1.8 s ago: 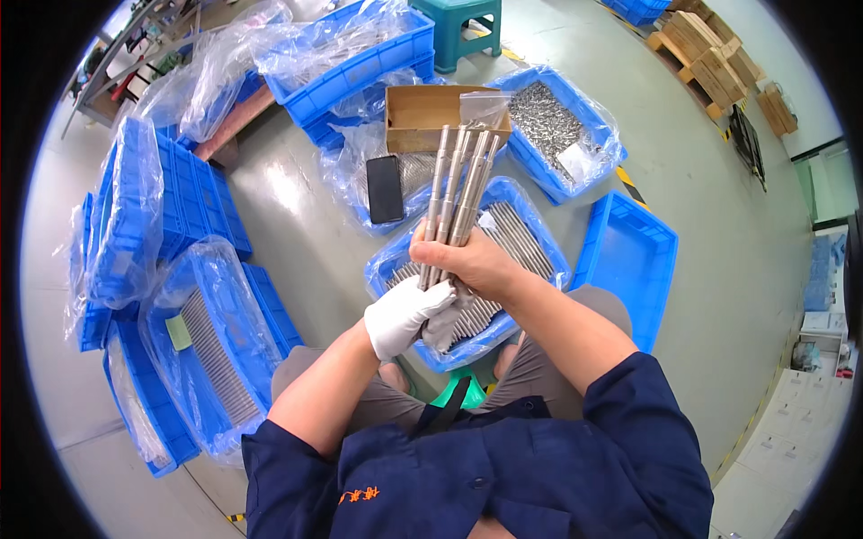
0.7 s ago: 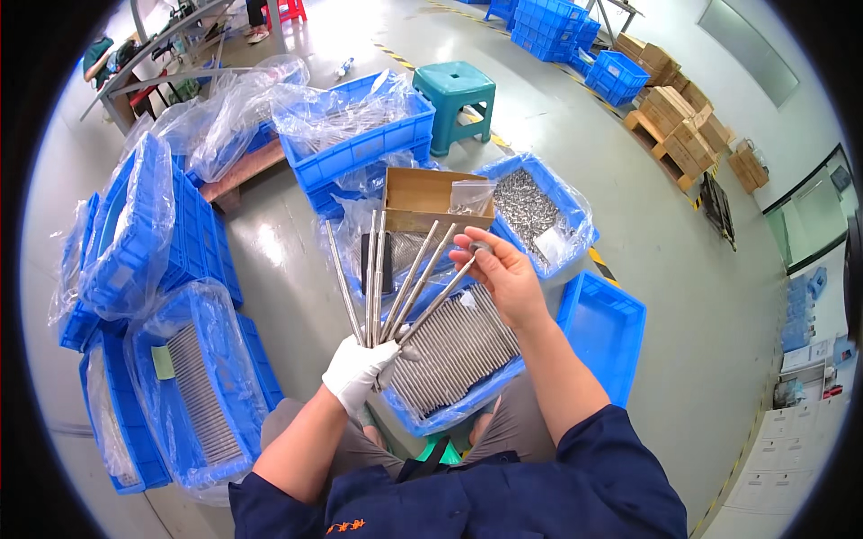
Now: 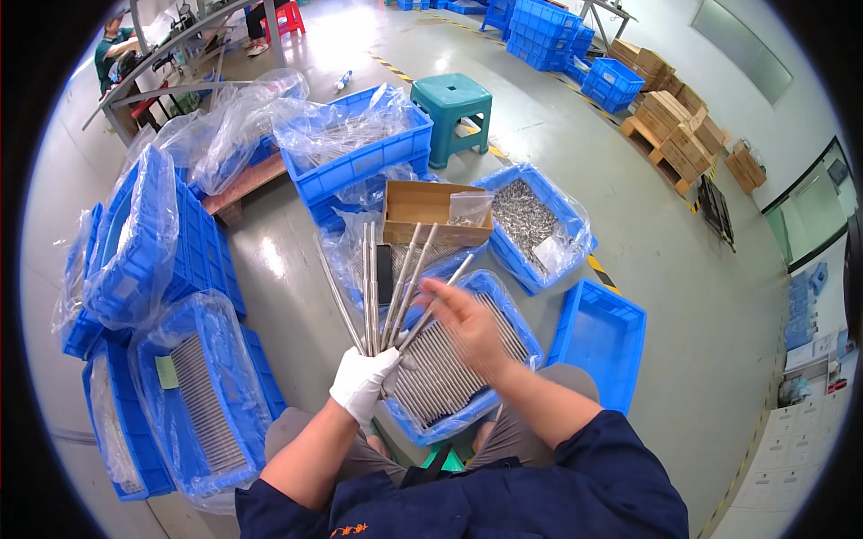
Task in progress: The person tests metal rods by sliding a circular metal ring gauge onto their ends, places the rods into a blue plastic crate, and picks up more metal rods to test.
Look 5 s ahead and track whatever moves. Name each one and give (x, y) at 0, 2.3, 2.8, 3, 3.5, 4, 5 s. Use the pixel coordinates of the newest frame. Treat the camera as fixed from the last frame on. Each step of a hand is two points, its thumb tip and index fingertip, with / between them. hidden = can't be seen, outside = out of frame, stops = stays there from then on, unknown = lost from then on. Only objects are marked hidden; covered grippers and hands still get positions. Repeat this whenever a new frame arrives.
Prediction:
circular metal ring gauge: hidden (464, 280) (433, 308) (510, 249) (466, 289) (439, 309) (435, 320)
bunch of steel rods: (390, 302) (395, 313) (393, 308) (399, 314) (416, 331) (402, 323) (420, 335)
left hand: (396, 350)/(401, 345) (391, 349)/(392, 347) (388, 343)/(387, 348) (387, 346)/(387, 363) (400, 358)/(396, 380) (387, 348)/(397, 358) (405, 367)/(407, 380)
right hand: (440, 300)/(434, 276) (469, 291)/(457, 273) (438, 321)/(429, 299) (499, 268)/(488, 248) (472, 301)/(458, 276) (447, 315)/(438, 298) (441, 332)/(428, 309)

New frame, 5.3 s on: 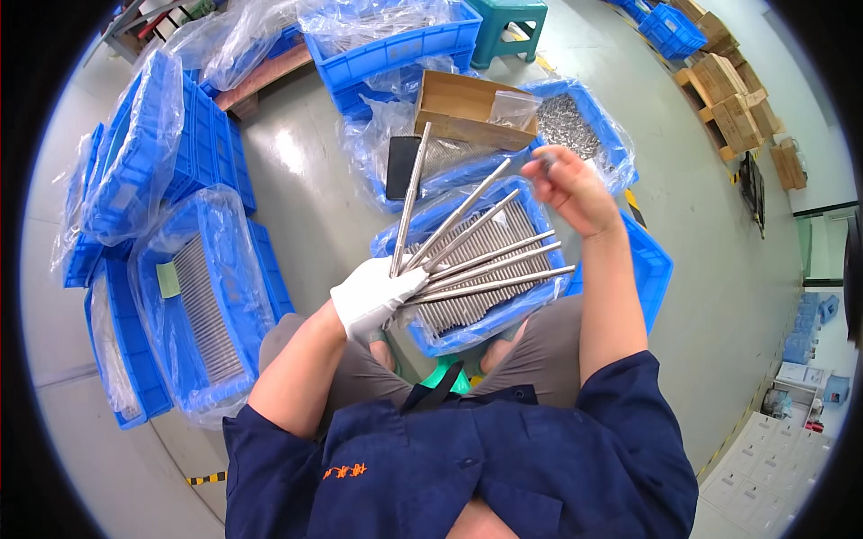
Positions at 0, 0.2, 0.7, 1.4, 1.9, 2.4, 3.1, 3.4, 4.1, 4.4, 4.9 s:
circular metal ring gauge: (547, 164) (509, 178) (477, 194) (502, 175) (492, 205) (464, 236) (583, 142) (562, 144) (561, 156) (555, 155) (550, 157)
bunch of steel rods: (452, 240) (443, 242) (460, 261) (482, 287) (486, 295) (482, 290) (431, 285) (192, 327) (195, 377) (222, 373) (221, 373)
right hand: (535, 180)/(520, 162) (518, 178)/(506, 164) (480, 205)/(474, 190) (514, 179)/(498, 165) (500, 214)/(483, 193) (473, 253)/(453, 229) (594, 137)/(575, 132) (577, 139)/(558, 136) (566, 150)/(553, 151) (561, 151)/(548, 152) (555, 152)/(542, 153)

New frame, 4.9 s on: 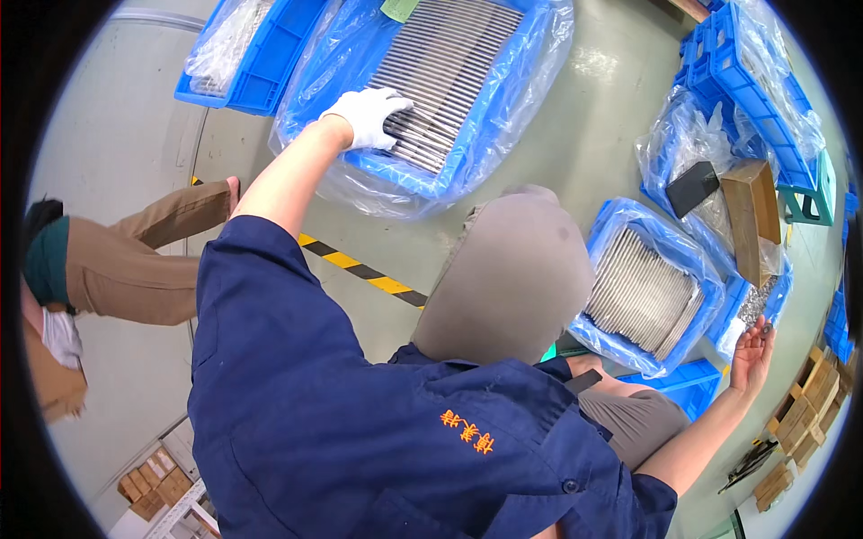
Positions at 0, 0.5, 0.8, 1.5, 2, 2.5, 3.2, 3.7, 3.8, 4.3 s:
circular metal ring gauge: (765, 329) (764, 327) (764, 325) (761, 321) (791, 370) (759, 455) (705, 535) (687, 464) (715, 459) (759, 417)
left hand: (387, 137)/(409, 102) (392, 133)/(405, 112) (404, 113)/(405, 110) (354, 84)/(346, 102) (367, 85)/(347, 85) (482, 26)/(473, 2) (703, 194)/(709, 165) (686, 260)/(690, 242) (668, 256)/(672, 239) (615, 245)/(617, 242)
right hand: (769, 332)/(764, 319) (767, 332)/(763, 319) (767, 330)/(763, 316) (767, 330)/(762, 316) (787, 382)/(794, 360) unknown

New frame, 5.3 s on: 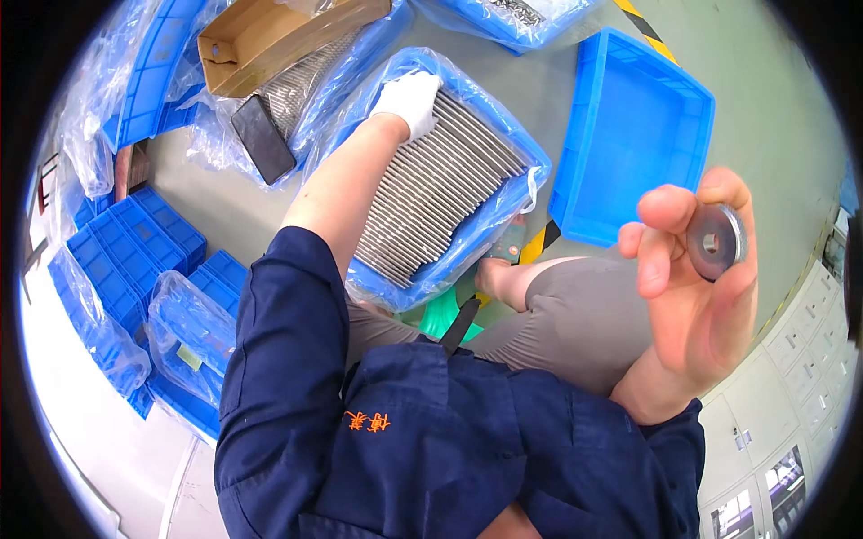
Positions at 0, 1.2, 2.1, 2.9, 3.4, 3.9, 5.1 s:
circular metal ring gauge: (716, 241) (687, 269) (323, 311) hidden hidden hidden (287, 338)
bunch of steel rods: (465, 128) (470, 136) (222, 316) (223, 280) (292, 317) (246, 295) (393, 337)
single steel rod: hidden hidden hidden (280, 255) (257, 335) hidden hidden
left hand: (432, 112)/(436, 86) (455, 133)/(450, 135) (249, 378)/(264, 346) (246, 342)/(268, 320) (312, 403)/(344, 367) (271, 354)/(304, 341) (425, 416)/(444, 385)
right hand: (768, 281)/(693, 167) (727, 319)/(660, 181) (276, 286)/(260, 286) (192, 143)/(231, 217) (217, 322)/(247, 319) (254, 395)/(261, 394) (231, 320)/(260, 343)

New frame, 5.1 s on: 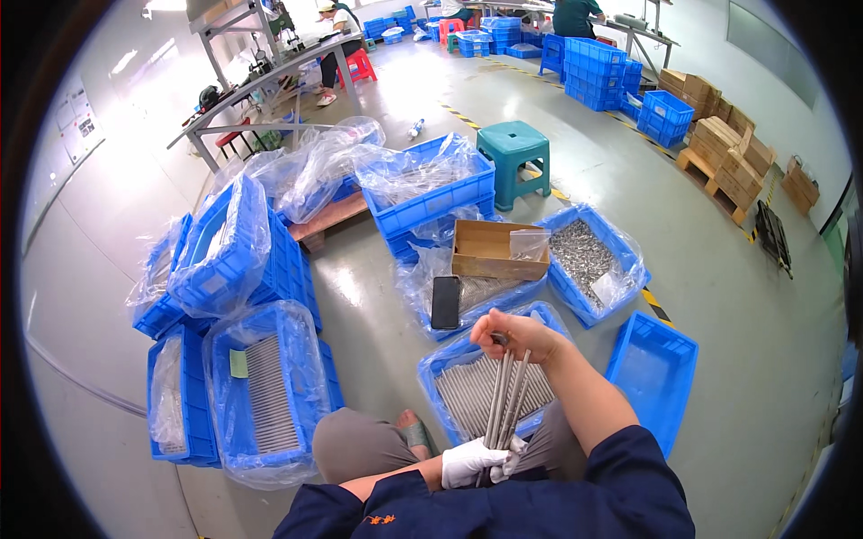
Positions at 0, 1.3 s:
bunch of steel rods: (504, 408) (459, 377)
left hand: (509, 455)/(522, 451) (471, 391)/(483, 391)
right hand: (489, 312)/(470, 340) (461, 339)/(448, 345)

